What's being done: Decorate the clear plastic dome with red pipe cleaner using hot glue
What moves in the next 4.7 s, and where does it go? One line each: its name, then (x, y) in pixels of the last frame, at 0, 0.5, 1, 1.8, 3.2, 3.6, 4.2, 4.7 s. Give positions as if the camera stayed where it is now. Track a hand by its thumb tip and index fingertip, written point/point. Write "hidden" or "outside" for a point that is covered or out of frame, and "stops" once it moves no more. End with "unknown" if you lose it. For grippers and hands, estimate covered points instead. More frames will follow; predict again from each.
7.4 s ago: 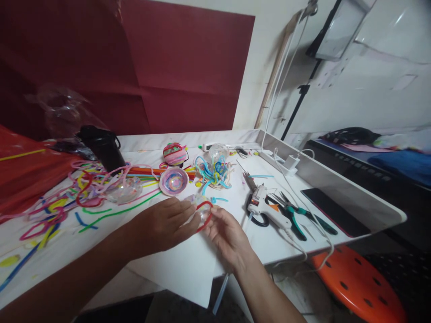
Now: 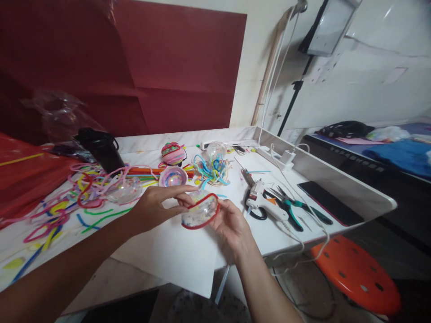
clear plastic dome with red pipe cleaner: (200, 213) (201, 213) (201, 214) (202, 214) (198, 212) (196, 213) (195, 209) (188, 202)
left hand: (188, 205)/(198, 189) (189, 203)/(202, 192) (187, 208)/(201, 188) (184, 208)/(195, 173) (182, 203)/(190, 180) (179, 206)/(184, 183) (173, 209)/(151, 183) (196, 221)/(194, 217)

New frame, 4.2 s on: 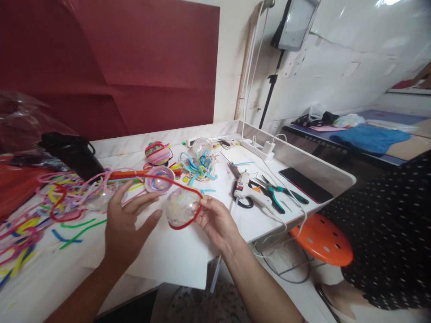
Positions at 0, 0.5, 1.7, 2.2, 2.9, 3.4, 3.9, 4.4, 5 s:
clear plastic dome with red pipe cleaner: (182, 207) (174, 201) (165, 201) (163, 201) (159, 199) (164, 190) stops
left hand: (160, 210)/(133, 186) (184, 219)/(183, 215) (177, 206)/(175, 207) (178, 206)/(177, 209) (175, 206)/(170, 209) (174, 200)/(170, 200) (175, 197)/(172, 198) (178, 199)/(176, 202) (180, 204)/(176, 201)
right hand: (199, 201)/(203, 205) (193, 200)/(196, 204) (184, 202)/(187, 206) (180, 204)/(184, 209) (176, 203)/(178, 210) (178, 197)/(182, 203) (182, 198)/(185, 200) (187, 194)/(188, 192) (177, 197)/(179, 200)

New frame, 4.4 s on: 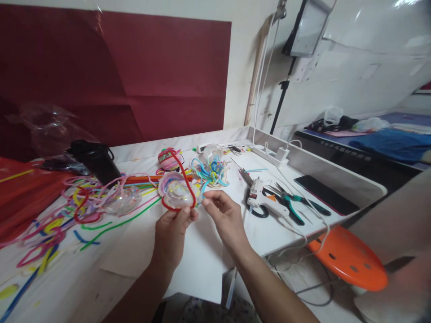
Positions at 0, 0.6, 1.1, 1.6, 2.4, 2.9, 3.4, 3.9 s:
clear plastic dome with red pipe cleaner: (179, 196) (180, 196) (175, 186) (180, 191) (181, 197) (183, 198) stops
white hot glue gun: (263, 197) (263, 197) (263, 197) (263, 197) (287, 189) (236, 219) (230, 221) (230, 225)
left hand: (194, 205)/(191, 208) (195, 210)/(191, 207) (185, 202)/(182, 200) (189, 210)/(184, 205) (185, 209)/(181, 207) (187, 210)/(183, 209) stops
right hand: (203, 201)/(204, 198) (193, 203)/(194, 207) (237, 215)/(234, 214) (273, 207)/(263, 198) (283, 209)/(281, 204) (235, 237)/(226, 229) (231, 240)/(223, 236) (231, 243)/(223, 241)

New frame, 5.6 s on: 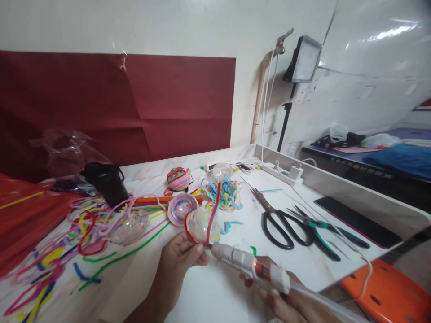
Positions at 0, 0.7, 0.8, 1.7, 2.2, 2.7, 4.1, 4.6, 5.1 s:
white hot glue gun: hidden (254, 263) (256, 264) (260, 261) (262, 264) (262, 264) (262, 264) (262, 266) (265, 262)

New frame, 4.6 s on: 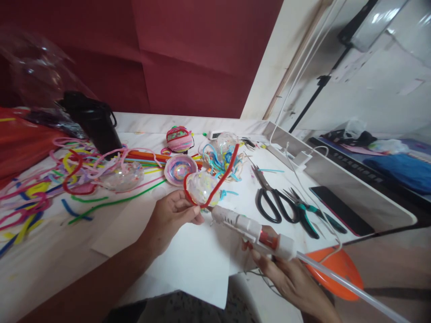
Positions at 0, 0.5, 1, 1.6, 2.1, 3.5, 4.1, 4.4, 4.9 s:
white hot glue gun: (256, 232) (260, 230) (262, 229) (263, 229) (273, 229) (285, 199) stops
left hand: (202, 207)/(199, 204) (203, 209)/(200, 206) (202, 210)/(199, 206) (204, 211)/(200, 207) stops
right hand: (254, 255)/(244, 246) (257, 254)/(249, 238) (258, 254)/(248, 242) (259, 248)/(256, 257) (259, 243)/(248, 237) (261, 205)/(258, 201) (219, 205)/(218, 211) (213, 200)/(210, 206) (219, 197)/(219, 203)

